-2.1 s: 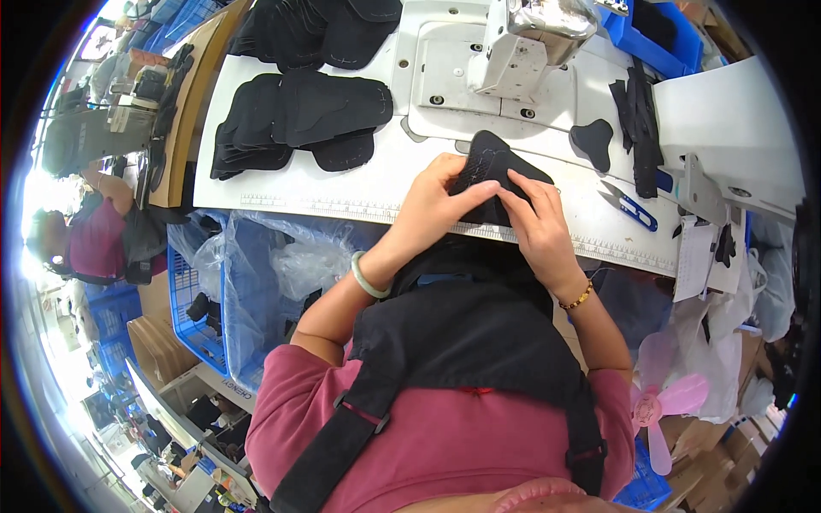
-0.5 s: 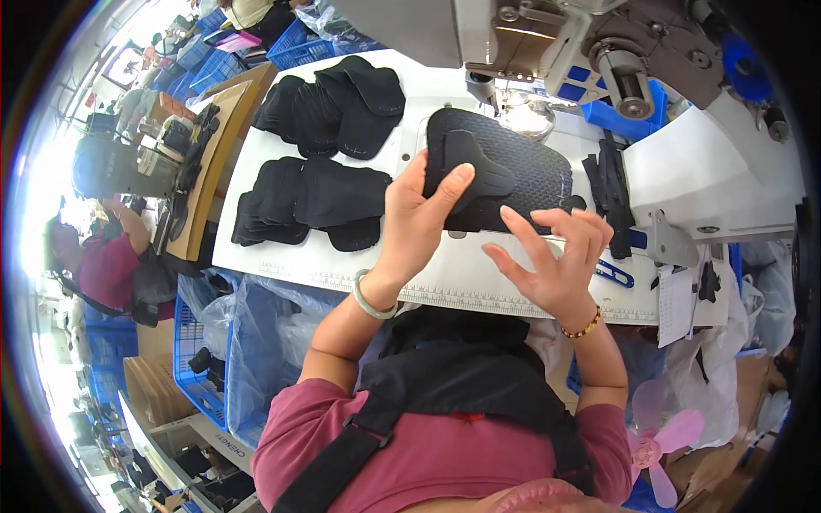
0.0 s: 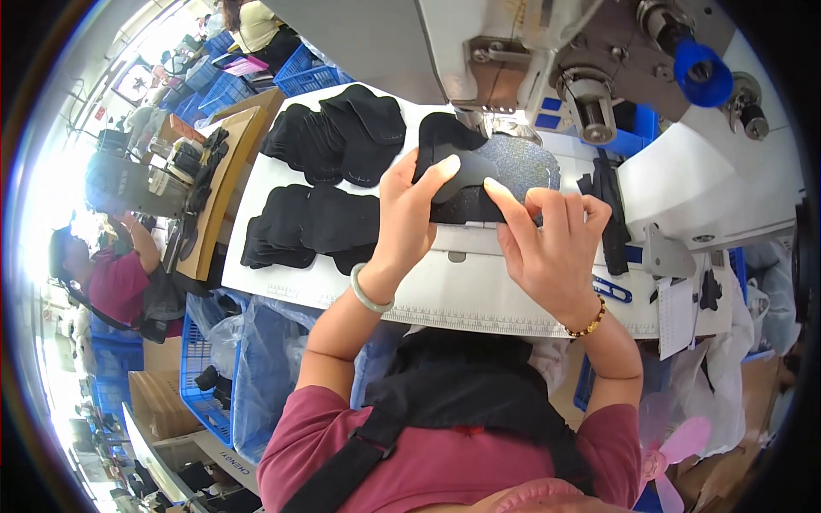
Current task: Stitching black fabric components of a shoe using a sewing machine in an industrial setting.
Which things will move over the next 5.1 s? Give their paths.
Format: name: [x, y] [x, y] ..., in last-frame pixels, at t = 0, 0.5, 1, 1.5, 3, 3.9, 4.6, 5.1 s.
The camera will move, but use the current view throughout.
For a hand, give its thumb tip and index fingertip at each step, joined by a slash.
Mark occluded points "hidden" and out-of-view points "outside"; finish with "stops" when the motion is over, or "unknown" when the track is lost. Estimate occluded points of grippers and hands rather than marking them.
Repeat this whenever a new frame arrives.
black mesh shoe panel: [493, 174] [479, 157] [474, 156] [479, 164] [486, 164] [499, 166] [484, 157] [496, 152]
small black three-lobed patch: [462, 171] [458, 141] [452, 145] [458, 160] [484, 171] [497, 169] [475, 149] hidden
left hand: [450, 160]/[456, 150] [450, 124]/[457, 120] [460, 128]/[468, 126] [466, 138]/[469, 131] [465, 188]/[452, 128] [467, 177]/[489, 161] [454, 152]/[470, 143] [460, 160]/[473, 145]
right hand: [512, 219]/[492, 188] [501, 194]/[486, 152] [502, 191]/[487, 151] [539, 183]/[523, 164] [514, 182]/[509, 194] [538, 193]/[520, 175] [513, 184]/[499, 162] [495, 192]/[491, 173]

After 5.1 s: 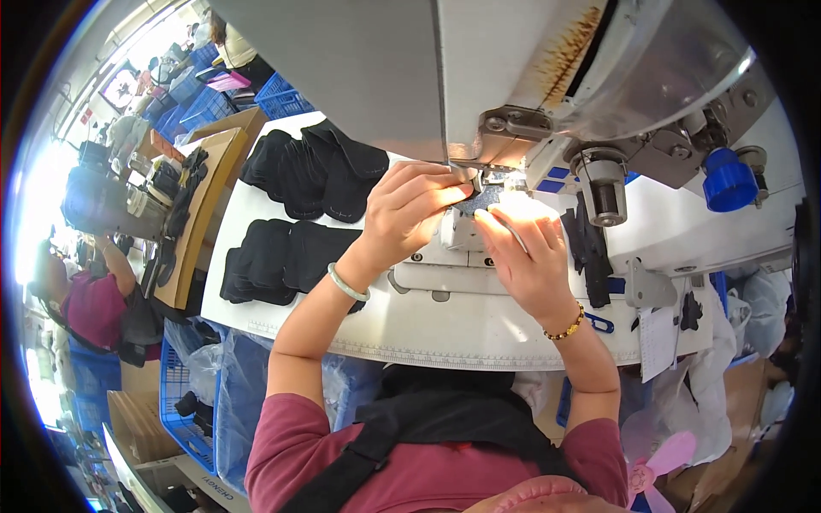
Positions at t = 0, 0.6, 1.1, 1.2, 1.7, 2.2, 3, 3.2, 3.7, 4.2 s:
black mesh shoe panel: [485, 196] [482, 197] [455, 204] [464, 215] [451, 216] [448, 203] [469, 198] [444, 189] [442, 197] [445, 220]
small black three-lobed patch: hidden hidden [441, 199] [451, 217] [470, 227] [477, 216] [458, 198] [453, 193] [443, 183] [435, 201]
left hand: [448, 204]/[462, 190] [455, 214]/[459, 205] [422, 212]/[454, 182] [420, 220]/[457, 194] [450, 253]/[468, 222] [450, 233]/[469, 206] [439, 201]/[460, 184] [424, 151]/[430, 142] [446, 163]/[460, 160] [446, 178]/[460, 170]
right hand: [482, 236]/[480, 218] [501, 220]/[503, 202] [499, 217]/[503, 197] [500, 225]/[508, 208] [502, 255]/[503, 249] [505, 242]/[506, 235] [493, 221]/[491, 204] [494, 214]/[495, 197] [498, 211]/[498, 194] [477, 241]/[468, 222]

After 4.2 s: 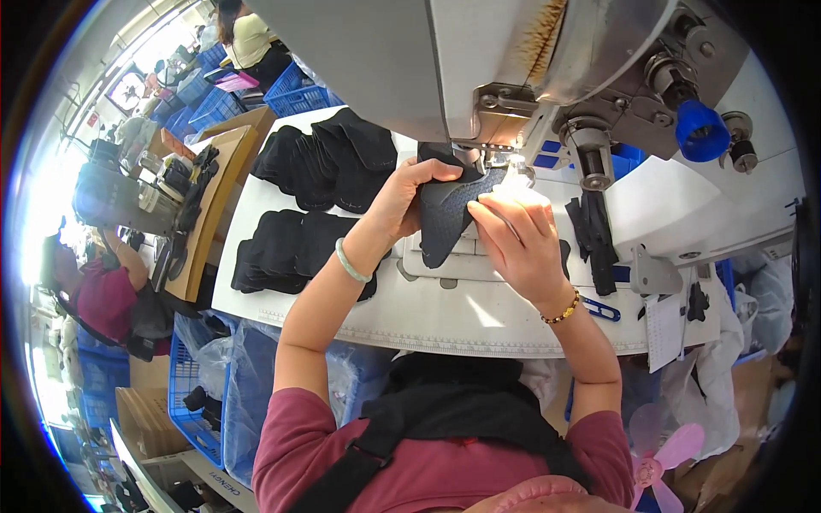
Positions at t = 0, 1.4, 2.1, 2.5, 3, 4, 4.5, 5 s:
black mesh shoe panel: [452, 205] [488, 216] [490, 213] [479, 204] [479, 194] [474, 190] stops
small black three-lobed patch: [443, 187] [463, 201] [459, 192] [456, 178] [460, 172] [446, 172] stops
left hand: [452, 165]/[466, 158] [469, 200]/[475, 193] [482, 191]/[481, 178] [462, 171]/[468, 165] [458, 165]/[465, 158] [462, 177]/[467, 177] [439, 158]/[457, 161] [456, 189]/[466, 188]
right hand: [483, 225]/[474, 206] [528, 226]/[524, 206] [540, 217]/[533, 195] [532, 224]/[524, 208] [530, 211]/[524, 193] [527, 213]/[518, 193] [540, 203]/[527, 188] [544, 198]/[536, 180]

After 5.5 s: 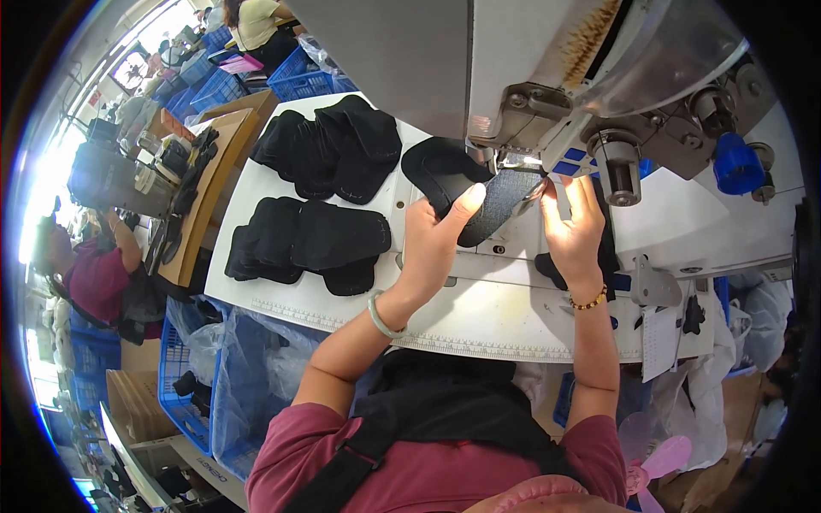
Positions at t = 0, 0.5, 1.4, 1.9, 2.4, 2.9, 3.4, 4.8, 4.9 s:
black mesh shoe panel: [472, 190] [473, 174] [346, 244] [329, 239] [332, 229] hidden hidden hidden hidden
fanned pile of black shoe panels: [309, 242] [309, 242] [309, 242] [286, 239] [295, 244] [316, 202] [364, 143] [360, 134] [360, 134]
left hand: [473, 189]/[486, 201] [464, 181]/[473, 181] [283, 126]/[267, 128] [236, 214]/[237, 231] [251, 229]/[259, 224] [281, 191]/[295, 184] [363, 101]/[350, 102] [273, 431]/[272, 436] [292, 437]/[291, 443]
right hand: [543, 196]/[549, 175] [586, 193]/[590, 189] [419, 233]/[406, 203] [334, 285]/[315, 216] [348, 264]/[322, 206] [350, 243]/[347, 177] [381, 135]/[411, 87] [359, 194]/[370, 153] [368, 227]/[363, 193]

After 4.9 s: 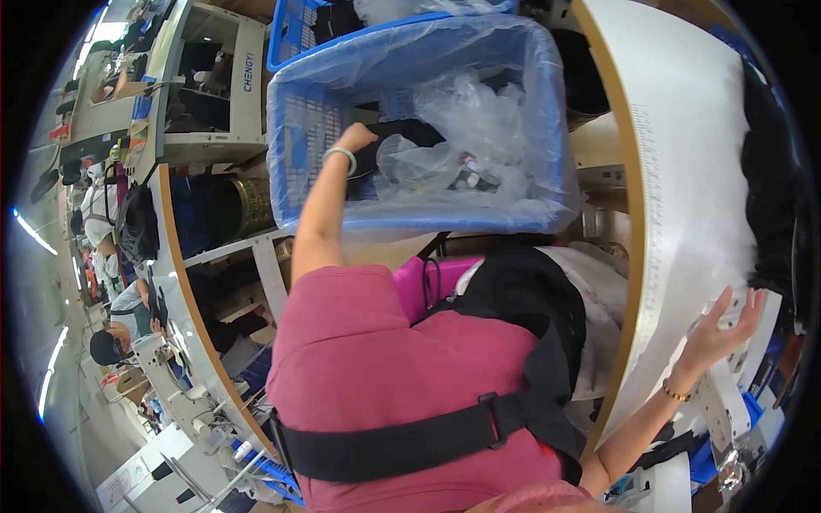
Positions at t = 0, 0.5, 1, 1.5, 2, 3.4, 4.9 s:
thick stack of marked black shoe panels: [364, 151] [387, 143] [388, 143] [388, 142] [378, 130] [751, 246] [687, 396]
left hand: [387, 140]/[376, 141] [401, 148]/[372, 131] [398, 146]/[370, 131] [396, 146]/[372, 125] [376, 141]/[352, 132] [764, 174]/[767, 184] [665, 391]/[729, 354]
right hand: [732, 292]/[758, 292] [686, 282]/[716, 265] [681, 269]/[712, 251] [682, 273]/[712, 258] [671, 288]/[696, 272] [554, 421]/[550, 419] [651, 416]/[705, 423]

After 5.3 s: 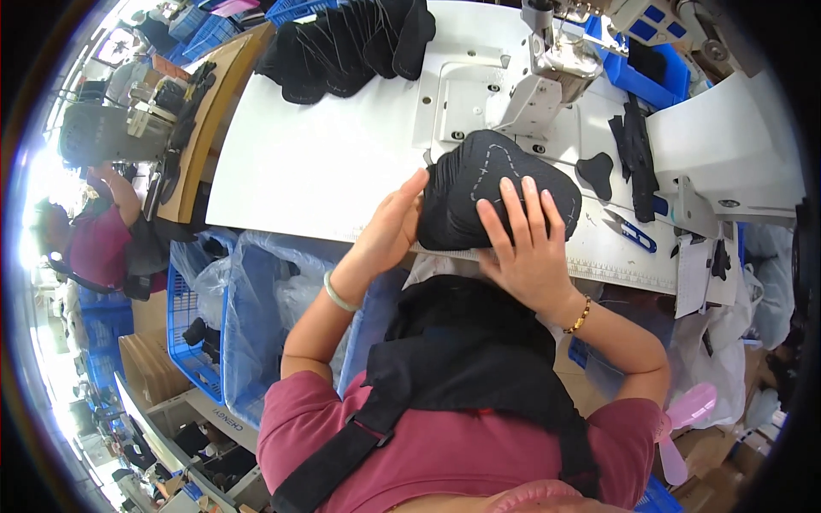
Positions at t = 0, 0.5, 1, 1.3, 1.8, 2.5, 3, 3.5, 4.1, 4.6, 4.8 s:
thick stack of marked black shoe panels: [494, 192] [527, 179] stops
black mesh shoe panel: [513, 186] [525, 170] [525, 170] [526, 170] [530, 157] [539, 118] [540, 115] [539, 114] [548, 104] [537, 73] [523, 61]
small black three-lobed patch: [595, 173] [595, 173] [595, 173] [593, 171] [600, 170] [532, 127] [525, 125] [522, 123] [505, 103] [496, 77] [493, 54]
left hand: [423, 169]/[453, 168] [460, 183]/[431, 147] [477, 176]/[450, 142] [487, 187]/[457, 142] [501, 169]/[492, 137] [528, 133]/[530, 127] [523, 137]/[525, 126] [519, 137]/[523, 127] [498, 106]/[500, 90] [490, 64]/[496, 55] [489, 42]/[494, 35]
right hand: [492, 239]/[484, 197] [522, 235]/[544, 188] [570, 193]/[598, 167] [597, 193]/[601, 178] [614, 180]/[620, 168] [545, 171]/[541, 146] [540, 173]/[535, 154] [540, 173]/[535, 152] [565, 170]/[549, 128] [546, 132]/[538, 89] [553, 107]/[536, 63]

